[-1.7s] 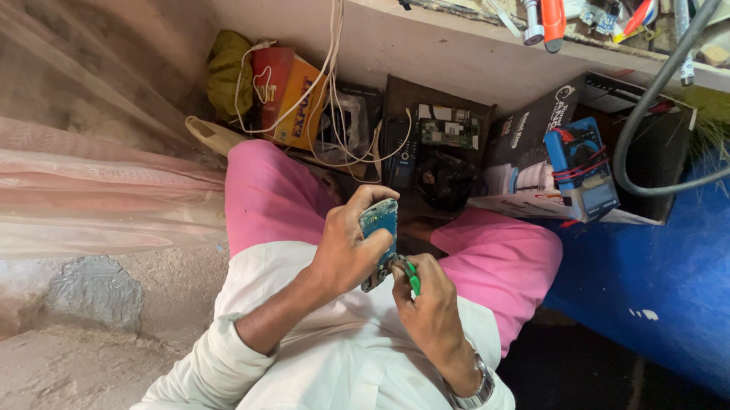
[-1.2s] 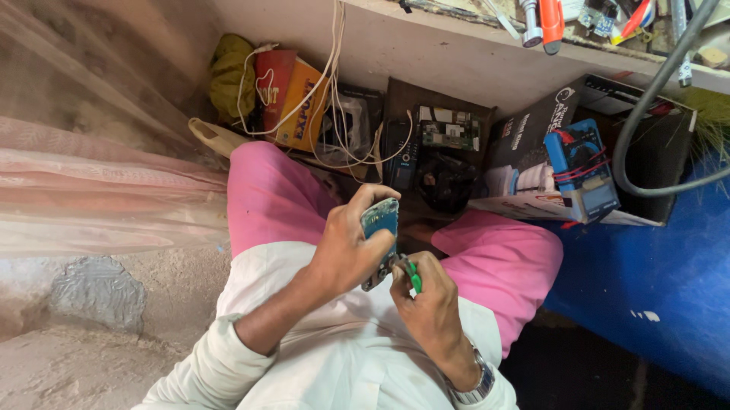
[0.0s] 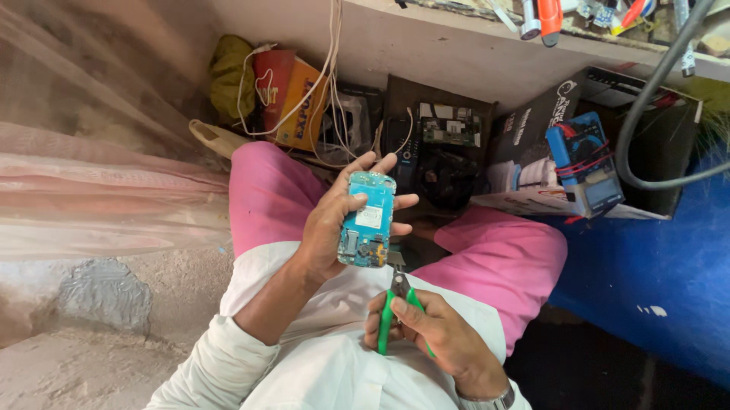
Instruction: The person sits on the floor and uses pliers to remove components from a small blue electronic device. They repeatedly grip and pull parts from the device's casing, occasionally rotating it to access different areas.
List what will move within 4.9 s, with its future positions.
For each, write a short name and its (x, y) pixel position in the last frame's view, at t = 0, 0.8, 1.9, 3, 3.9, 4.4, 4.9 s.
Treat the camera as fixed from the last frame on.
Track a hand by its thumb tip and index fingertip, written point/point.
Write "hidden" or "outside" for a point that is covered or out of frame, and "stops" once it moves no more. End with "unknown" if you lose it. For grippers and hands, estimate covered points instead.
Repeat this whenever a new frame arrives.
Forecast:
blue phone with exposed circuit board: (367, 220) (370, 215) (380, 216) (404, 257) (375, 205) (376, 203) (374, 192)
green-handled pliers: (400, 305) (400, 305) (424, 318) (418, 352) (440, 198) (438, 216) (443, 214)
left hand: (363, 197)/(374, 154) (367, 194)/(378, 144) (379, 196)/(382, 147) (414, 244)/(449, 210) (361, 191)/(359, 164) (359, 188)/(351, 167) (360, 197)/(345, 175)
right hand: (399, 301)/(374, 308) (397, 289)/(374, 312) (425, 312)/(403, 332) (403, 366)/(420, 382) (438, 198)/(445, 187) (434, 198)/(433, 182) (443, 194)/(443, 200)

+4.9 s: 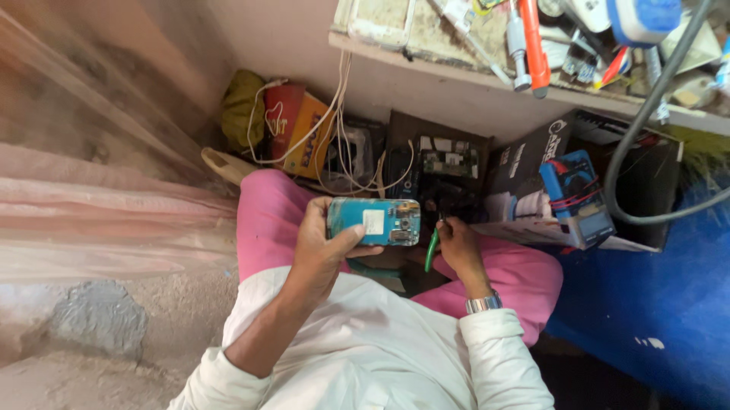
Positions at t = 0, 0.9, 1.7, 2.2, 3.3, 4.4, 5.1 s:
blue phone with exposed circuit board: (373, 222) (359, 239) (345, 248) (348, 239) (387, 256) (389, 258) (403, 253)
green-handled pliers: (438, 240) (452, 218) (543, 2) (521, 7) stops
left hand: (360, 227)/(345, 205) (348, 250)/(340, 230) (319, 235)/(348, 219) (327, 236)/(352, 217) (374, 247)/(395, 230) (370, 246)/(397, 224) (382, 270)/(409, 236)
right hand: (438, 222)/(438, 227) (454, 202)/(452, 197) outside outside (419, 250)/(418, 239) stops

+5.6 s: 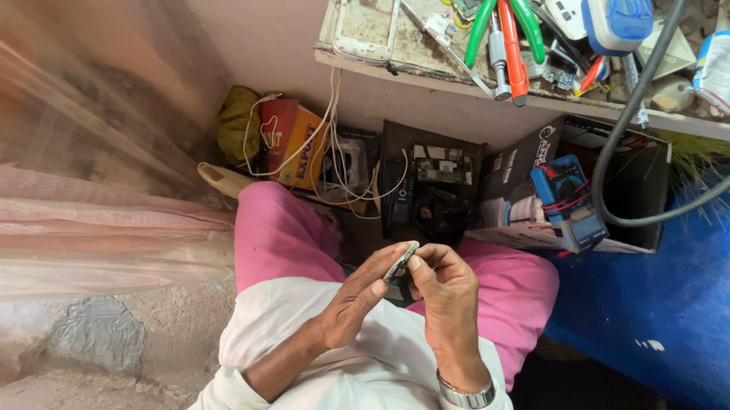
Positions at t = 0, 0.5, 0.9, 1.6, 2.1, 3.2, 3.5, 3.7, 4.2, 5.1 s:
blue phone with exposed circuit board: (399, 264) (379, 272) (381, 270) (382, 274) (373, 265) (344, 267) (334, 268) (338, 266) (343, 241) (341, 246)
silver precision screwdriver: (497, 50) (497, 50) (497, 50) (497, 50) (497, 50) (497, 50) (503, 54) (526, 72) (410, 274) (380, 296)
left hand: (378, 284)/(406, 248) (355, 250)/(391, 238) (354, 246)/(391, 243) (360, 251)/(392, 234) (344, 236)/(385, 226) (321, 239)/(358, 238) (308, 241)/(349, 240) (312, 239)/(351, 234) (316, 219)/(352, 196) (319, 226)/(350, 197)
right hand: (414, 259)/(415, 254) (422, 255)/(421, 248) (394, 261)/(407, 254) (393, 261)/(403, 259) (414, 265)/(414, 265) (511, 120)/(524, 96) (504, 107)/(507, 78) (533, 81)/(548, 69) (430, 285)/(439, 272) (392, 304)/(402, 296)

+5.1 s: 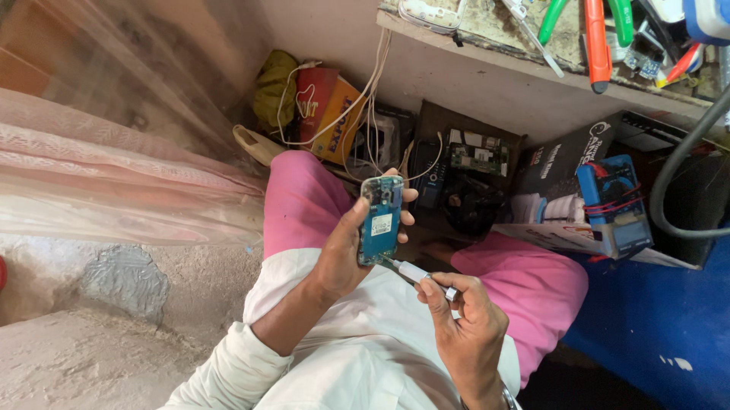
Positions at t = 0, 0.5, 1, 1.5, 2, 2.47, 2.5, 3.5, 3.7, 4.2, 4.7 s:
blue phone with exposed circuit board: (380, 221) (391, 229) (387, 237) (383, 233) (384, 232) (384, 230) (384, 230) (386, 233) (390, 232) (389, 242) (380, 255)
silver precision screwdriver: (417, 276) (400, 276) (407, 283) (409, 283) (408, 279) (410, 279) (412, 281) (415, 276) (404, 277) (393, 281) outside
left hand: (362, 198)/(394, 173) (387, 226)/(405, 191) (384, 224)/(405, 200) (376, 213)/(397, 190) (375, 210)/(400, 190) (374, 209)/(402, 195) (374, 209)/(401, 194) (368, 199)/(412, 202) (371, 200)/(407, 192) (372, 208)/(407, 202) (368, 221)/(415, 239)
right hand: (425, 286)/(436, 279) (406, 283)/(408, 278) (393, 290)/(409, 268) (401, 288)/(402, 265) (397, 283)/(398, 253) (396, 280)/(398, 255) (396, 280)/(398, 256) (404, 283)/(409, 266) (392, 278)/(395, 258) (389, 278)/(396, 267) outside

